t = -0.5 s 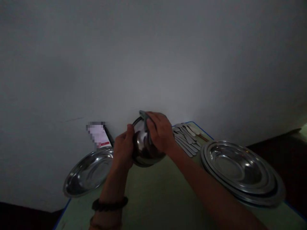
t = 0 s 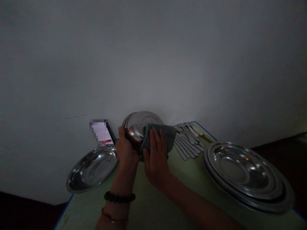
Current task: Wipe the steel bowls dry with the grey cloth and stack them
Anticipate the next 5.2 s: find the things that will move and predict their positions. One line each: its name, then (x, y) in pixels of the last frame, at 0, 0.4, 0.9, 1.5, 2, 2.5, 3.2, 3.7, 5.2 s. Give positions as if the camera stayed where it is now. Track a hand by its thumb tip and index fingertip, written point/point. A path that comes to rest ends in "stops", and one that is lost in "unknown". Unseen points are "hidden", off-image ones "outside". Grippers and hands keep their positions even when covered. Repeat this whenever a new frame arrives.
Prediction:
steel bowl: (141, 129) (142, 133) (144, 138) (143, 133) (126, 127) (157, 136) (165, 142) (170, 149) (159, 160)
grey cloth: (162, 135) (156, 128) (153, 120) (149, 140) (166, 148) stops
stack of steel bowls: (247, 174) (247, 174) (247, 174) (247, 174) (247, 174) (247, 174) (247, 174) (237, 176) (188, 142)
right hand: (146, 149)/(150, 130) (145, 150)/(140, 134) (150, 120)/(149, 114) (149, 159)/(133, 151) (161, 133)/(157, 131) (166, 131)/(163, 129) (201, 139)/(198, 134) (226, 155)/(220, 147) (198, 128)/(196, 128)

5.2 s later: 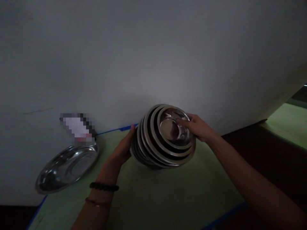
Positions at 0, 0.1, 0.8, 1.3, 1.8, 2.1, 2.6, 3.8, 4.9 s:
grey cloth: (145, 142) (145, 142) (145, 142) (145, 142) (145, 142) (143, 141) (145, 143) (142, 145) (142, 131)
stack of steel bowls: (168, 134) (163, 134) (190, 158) (205, 154) (202, 155) stops
steel bowl: (67, 167) (67, 167) (67, 167) (67, 167) (67, 167) (67, 167) (69, 168) (69, 165) (129, 151)
left hand: (136, 126)/(147, 130) (135, 125)/(148, 130) (170, 144)/(166, 133) (191, 152)/(185, 139) (149, 152)/(147, 152) (107, 159)/(103, 150) (86, 170)/(90, 166) (90, 168)/(86, 168) (118, 160)/(107, 147)
right hand: (175, 121)/(174, 121) (172, 119)/(171, 120) (187, 132)/(188, 133) (198, 132)/(199, 129) (163, 141)/(162, 134) (131, 152)/(132, 144) (131, 156)/(132, 147) (146, 144)/(148, 139) (147, 137)/(148, 137)

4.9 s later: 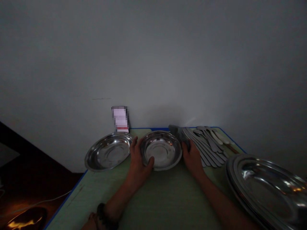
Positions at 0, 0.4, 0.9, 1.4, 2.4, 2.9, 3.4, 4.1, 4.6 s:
grey cloth: (179, 134) (188, 131) (182, 136) (157, 151) (154, 153) (151, 156) (166, 145) (157, 148) (154, 146)
steel bowl: (161, 150) (165, 149) (163, 149) (163, 156) (165, 151) (159, 147) (159, 148) (160, 149) (156, 146)
left hand: (150, 156)/(143, 140) (150, 155)/(140, 139) (153, 159)/(148, 141) (147, 149)/(153, 147) (140, 142)/(155, 142) (138, 142)/(147, 142) unknown
right hand: (184, 141)/(182, 142) (192, 141)/(189, 141) (185, 144)/(184, 138) (161, 150)/(160, 147) (146, 161)/(146, 146) (144, 168)/(139, 155) (158, 151)/(158, 139) (143, 157)/(143, 146) (149, 152)/(146, 139)

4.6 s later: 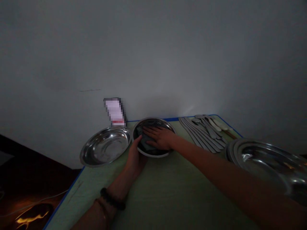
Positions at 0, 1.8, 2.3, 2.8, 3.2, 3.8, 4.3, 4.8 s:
grey cloth: (153, 137) (172, 144) (163, 150) (169, 136) (158, 137) stops
right hand: (147, 143)/(144, 131) (162, 152)/(163, 140) (152, 161)/(155, 146) (158, 144)/(161, 130) (143, 144)/(145, 129) (146, 150)/(141, 137) (147, 152)/(140, 138) (148, 151)/(143, 134)

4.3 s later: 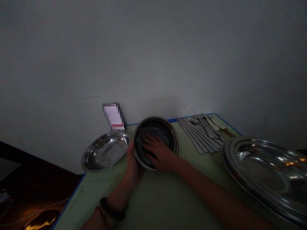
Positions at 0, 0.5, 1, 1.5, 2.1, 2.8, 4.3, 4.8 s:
grey cloth: (153, 142) (155, 141) (157, 142) (151, 154) (171, 129) (168, 134) (165, 139) (169, 134)
steel bowl: (156, 143) (156, 142) (159, 143) (151, 140) (157, 134) (152, 136) (153, 130) (153, 132)
left hand: (133, 140)/(142, 136) (133, 140)/(143, 136) (137, 141)/(147, 138) (130, 143)/(139, 137) (144, 137)/(142, 127) (137, 143)/(143, 141) (137, 133)/(147, 132) (138, 132)/(146, 132)
right hand: (145, 155)/(138, 142) (146, 154)/(141, 138) (143, 150)/(144, 133) (151, 170)/(142, 158) (164, 136)/(173, 121) (161, 140)/(163, 126) (153, 147)/(153, 142) (161, 141)/(159, 130)

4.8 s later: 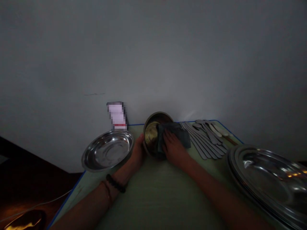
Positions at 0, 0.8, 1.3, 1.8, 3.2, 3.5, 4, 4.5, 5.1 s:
grey cloth: (173, 137) (167, 135) (158, 136) (156, 145) (166, 137) (168, 136) (169, 134) (162, 137) (161, 139)
steel bowl: (158, 134) (159, 138) (161, 139) hidden (161, 135) (163, 136) (169, 137) (165, 137) (164, 135)
right hand: (164, 144)/(163, 132) (162, 137)/(159, 129) (157, 143)/(149, 134) (159, 154)/(152, 151) (162, 148)/(159, 137) (160, 148)/(160, 132) (160, 136)/(162, 125) (153, 142)/(152, 131) (153, 147)/(149, 141)

